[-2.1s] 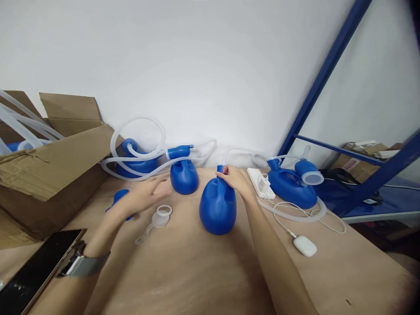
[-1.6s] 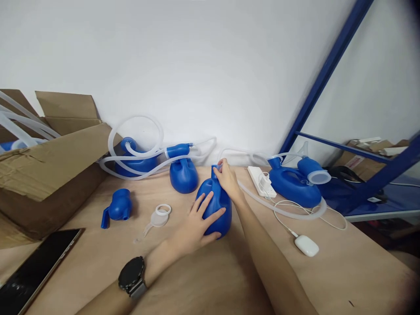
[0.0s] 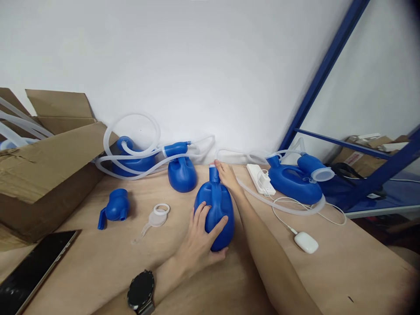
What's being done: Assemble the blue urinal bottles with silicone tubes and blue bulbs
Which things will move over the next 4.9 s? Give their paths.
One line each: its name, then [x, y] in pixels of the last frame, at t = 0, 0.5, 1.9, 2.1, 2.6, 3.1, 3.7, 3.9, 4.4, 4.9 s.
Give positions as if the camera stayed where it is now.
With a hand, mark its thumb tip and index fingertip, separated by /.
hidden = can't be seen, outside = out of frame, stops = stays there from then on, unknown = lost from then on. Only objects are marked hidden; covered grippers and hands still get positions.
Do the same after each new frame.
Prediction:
blue urinal bottle: [214, 213] [217, 215] [221, 221] [222, 221] [223, 223] [223, 228] [228, 222] [227, 227] [216, 203] [216, 205]
white silicone ring: [213, 165] [219, 166] [225, 170] [226, 170] [228, 172] [228, 174] [207, 172] [201, 177] [188, 185] [190, 187]
left hand: [219, 244]/[227, 217] [223, 250]/[230, 222] [221, 258]/[233, 229] [221, 259]/[234, 230] [221, 260]/[236, 233] [221, 269]/[236, 241] [220, 247]/[229, 237] [199, 196]/[201, 193] [198, 189]/[183, 192] [196, 194]/[186, 196]
right hand: [213, 159]/[208, 167] [222, 152]/[213, 163] [217, 161]/[229, 171] [218, 161]/[228, 171] [217, 166]/[230, 172] [217, 164]/[229, 173] [204, 191]/[207, 169] [201, 196]/[201, 180] [190, 203]/[191, 190] [188, 203]/[187, 189]

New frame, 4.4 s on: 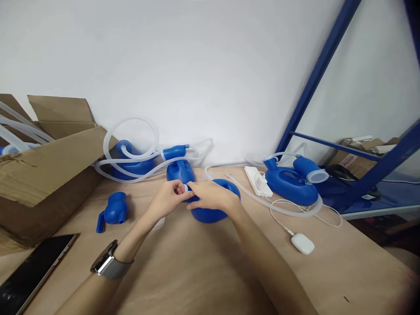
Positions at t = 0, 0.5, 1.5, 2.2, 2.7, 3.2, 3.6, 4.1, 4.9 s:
blue urinal bottle: [213, 205] [214, 207] [212, 207] [211, 207] [223, 194] stops
blue bulb cup with handle: [115, 209] [115, 209] [115, 209] [115, 209] [115, 209] [115, 209] [118, 204] [184, 228] [180, 235]
white silicone ring: [186, 187] [188, 189] [187, 190] [185, 190] [162, 200] [178, 228] [202, 218] [205, 213] [200, 226]
left hand: [195, 192]/[182, 195] [194, 196]/[184, 198] [194, 198]/[184, 198] [191, 199]/[178, 198] [170, 210]/[159, 211] [179, 228]/[181, 229] [134, 202]/[115, 194] [174, 240]/[186, 224] [179, 245]/[181, 231]
right hand: [189, 206]/[189, 193] [186, 205]/[185, 192] [186, 206]/[183, 191] [186, 208]/[182, 192] [199, 193]/[197, 171] [173, 243]/[170, 220] [193, 216]/[200, 225] [208, 207]/[199, 198] [187, 238]/[189, 210]

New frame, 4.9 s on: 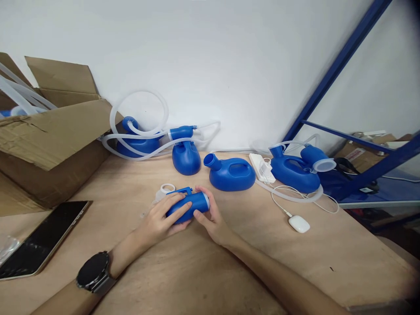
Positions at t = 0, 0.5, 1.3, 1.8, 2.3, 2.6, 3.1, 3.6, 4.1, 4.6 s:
blue urinal bottle: [232, 174] [232, 174] [232, 174] [231, 175] [231, 181] [231, 184] [232, 187] [233, 186] [233, 188] [235, 184]
blue bulb cup with handle: [188, 207] [170, 183] [136, 177] stops
white silicone ring: [206, 201] [186, 173] [153, 168] stops
white silicone ring: [168, 188] [170, 187] [173, 186] [196, 161] [206, 162] [207, 167] [205, 175] [207, 173] [203, 172] [208, 166]
left hand: [186, 216]/[189, 204] [170, 193]/[171, 178] [165, 189]/[169, 180] [200, 165]/[197, 169] [214, 164]/[208, 153] [216, 171]/[212, 163] [223, 147]/[220, 166] [226, 147]/[228, 163] [209, 156]/[208, 163] [187, 184]/[187, 175]
right hand: [195, 210]/[196, 187] [186, 226]/[194, 186] [175, 194]/[172, 195] [219, 163]/[220, 153] [226, 174]/[227, 165] [225, 178]/[230, 171] [225, 180]/[234, 176] [224, 181]/[232, 176] [225, 180]/[232, 176] [228, 176]/[232, 168]

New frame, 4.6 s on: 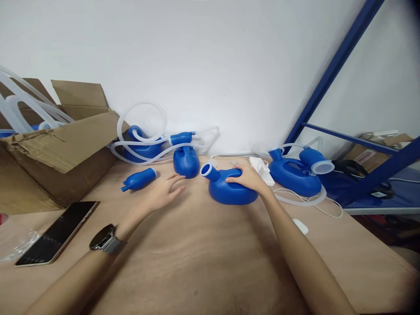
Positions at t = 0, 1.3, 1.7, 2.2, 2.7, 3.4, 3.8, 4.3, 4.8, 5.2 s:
blue bulb cup with handle: [139, 180] [143, 175] [165, 187] [169, 196] [170, 199] [178, 206] [178, 209] [161, 184] [163, 186] [164, 187]
white silicone ring: [155, 172] [156, 174] [179, 179] [184, 186] hidden hidden hidden hidden hidden hidden
white silicone ring: [206, 170] [209, 160] stops
translucent cap with strap: hidden [196, 189] [201, 188] [195, 187] [188, 187] [199, 201] [200, 206] [170, 168] [171, 170] [172, 171]
left hand: [184, 187]/[186, 179] [152, 177]/[145, 169] [165, 189]/[161, 179] [173, 201]/[172, 189] [173, 202]/[172, 191] [180, 213]/[181, 196] [180, 216]/[180, 197] [161, 182]/[162, 182] stops
right hand: [225, 179]/[230, 172] [190, 190]/[192, 180] [193, 193]/[195, 174] unknown

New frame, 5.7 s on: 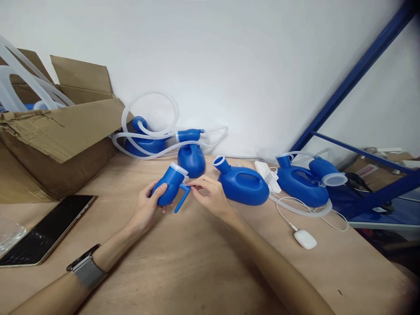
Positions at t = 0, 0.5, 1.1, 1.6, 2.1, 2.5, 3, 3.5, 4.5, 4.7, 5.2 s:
blue urinal bottle: [242, 186] [242, 186] [242, 186] [242, 186] [241, 185] [232, 191] [226, 191] stops
blue bulb cup with handle: [169, 186] [167, 185] [166, 181] [168, 184] [163, 181] [155, 180] [147, 176] [152, 178] [147, 178] stops
white silicone ring: [219, 160] [219, 160] [219, 160] [219, 160] [218, 161] [205, 170] [200, 172] stops
translucent cap with strap: [179, 169] [178, 169] [177, 167] [179, 168] [176, 172] [167, 173] [160, 170] [165, 174] hidden hidden [171, 170]
translucent silicone tube with cap: [305, 214] [305, 214] [305, 214] [305, 214] [305, 214] [305, 214] [305, 214] [246, 160] [251, 149] [251, 149] [248, 149]
left hand: [168, 183]/[169, 184] [167, 183]/[166, 183] [169, 180]/[163, 177] [170, 183]/[166, 180] [165, 189]/[159, 173] [151, 190]/[149, 173] [151, 186]/[146, 171] [156, 186]/[153, 175] [206, 147]/[208, 143] [207, 156]/[204, 148] [193, 153]/[185, 150]
right hand: [193, 186]/[185, 187] [191, 190]/[182, 185] [189, 200]/[179, 203] [190, 186]/[186, 185] [235, 164]/[237, 157] [235, 171]/[228, 168] [215, 165]/[215, 160] [216, 156]/[220, 148] [204, 169]/[192, 149] [210, 175]/[199, 149] [218, 178]/[216, 170]

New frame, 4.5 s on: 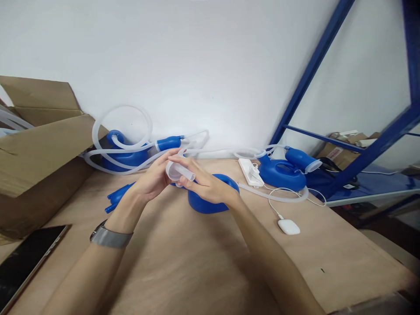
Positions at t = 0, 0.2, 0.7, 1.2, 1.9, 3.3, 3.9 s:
blue urinal bottle: [211, 196] [211, 196] [212, 194] [212, 196] [213, 198] [211, 207] [211, 207]
left hand: [180, 156]/[184, 151] [182, 164]/[181, 156] [170, 163]/[163, 160] [180, 174]/[178, 174] [171, 181]/[182, 171] [190, 178]/[185, 166] [191, 179]/[186, 166]
right hand: [177, 180]/[165, 160] [185, 184]/[173, 158] [201, 183]/[199, 175] [199, 185]/[199, 178] [198, 186]/[200, 181] [194, 193]/[196, 183] [196, 181]/[195, 186]

